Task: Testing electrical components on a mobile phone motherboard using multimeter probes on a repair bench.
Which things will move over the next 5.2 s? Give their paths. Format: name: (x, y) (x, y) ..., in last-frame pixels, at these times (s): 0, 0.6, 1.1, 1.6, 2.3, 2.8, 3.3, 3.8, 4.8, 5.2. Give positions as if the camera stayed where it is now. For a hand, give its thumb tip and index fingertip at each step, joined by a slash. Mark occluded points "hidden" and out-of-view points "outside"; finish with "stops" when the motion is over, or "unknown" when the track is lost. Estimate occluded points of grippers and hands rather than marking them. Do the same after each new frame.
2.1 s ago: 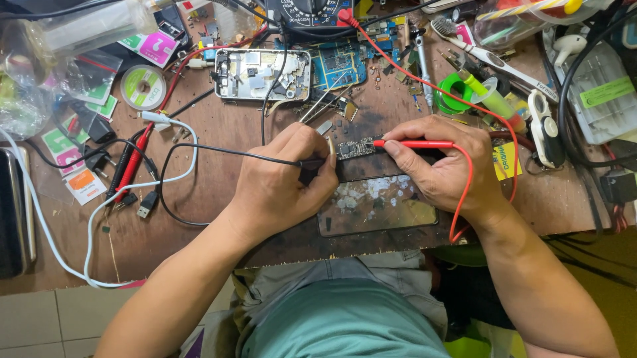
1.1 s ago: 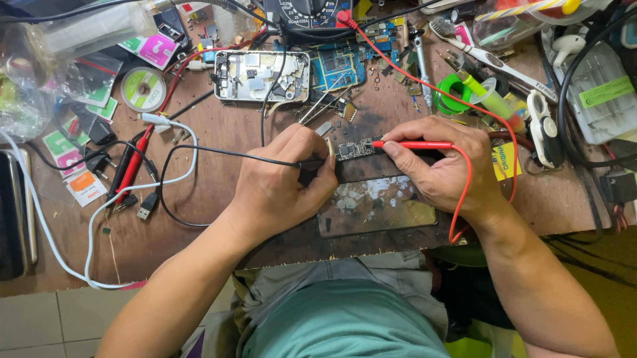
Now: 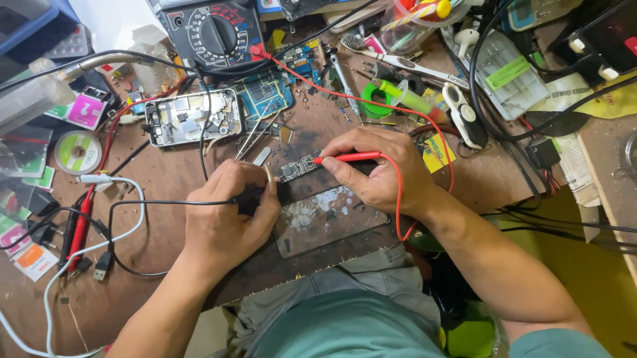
red multimeter probe: (347, 157) (373, 151) (373, 153) (358, 167) (357, 164) (356, 164) (352, 165) (339, 165) stops
right hand: (323, 160)/(324, 158) (346, 146)/(344, 146) (348, 146)/(349, 149) (333, 161)/(333, 163) (332, 161)/(331, 162) (331, 161)/(331, 162) (326, 164)/(325, 161) (315, 168)/(310, 160) stops

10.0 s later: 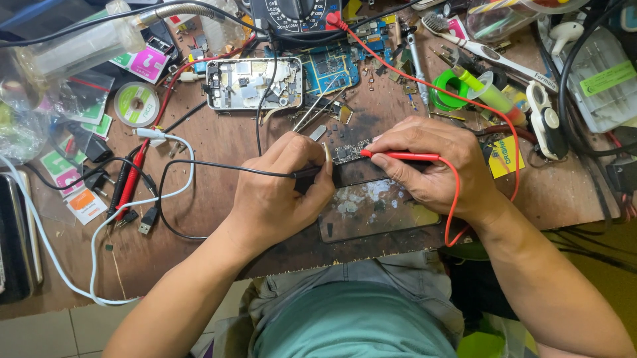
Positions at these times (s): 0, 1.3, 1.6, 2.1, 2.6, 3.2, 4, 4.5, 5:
right hand: (373, 157)/(370, 149) (372, 156)/(370, 150) (373, 156)/(370, 150) (372, 157)/(371, 149) (374, 153)/(371, 147) (374, 153)/(371, 147) (372, 155)/(369, 147) (372, 154)/(369, 148) (382, 147)/(374, 143)

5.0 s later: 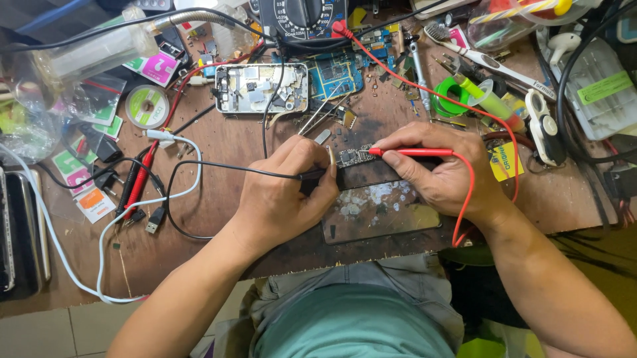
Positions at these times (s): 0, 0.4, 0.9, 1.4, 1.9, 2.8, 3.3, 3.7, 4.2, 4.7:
red multimeter probe: (410, 152) (403, 134) (397, 133) stops
right hand: (385, 152)/(377, 148) (381, 140)/(374, 142) (375, 140)/(369, 143) (373, 141)/(368, 144) (373, 141)/(368, 144) (374, 140)/(368, 143) (371, 140)/(368, 139) stops

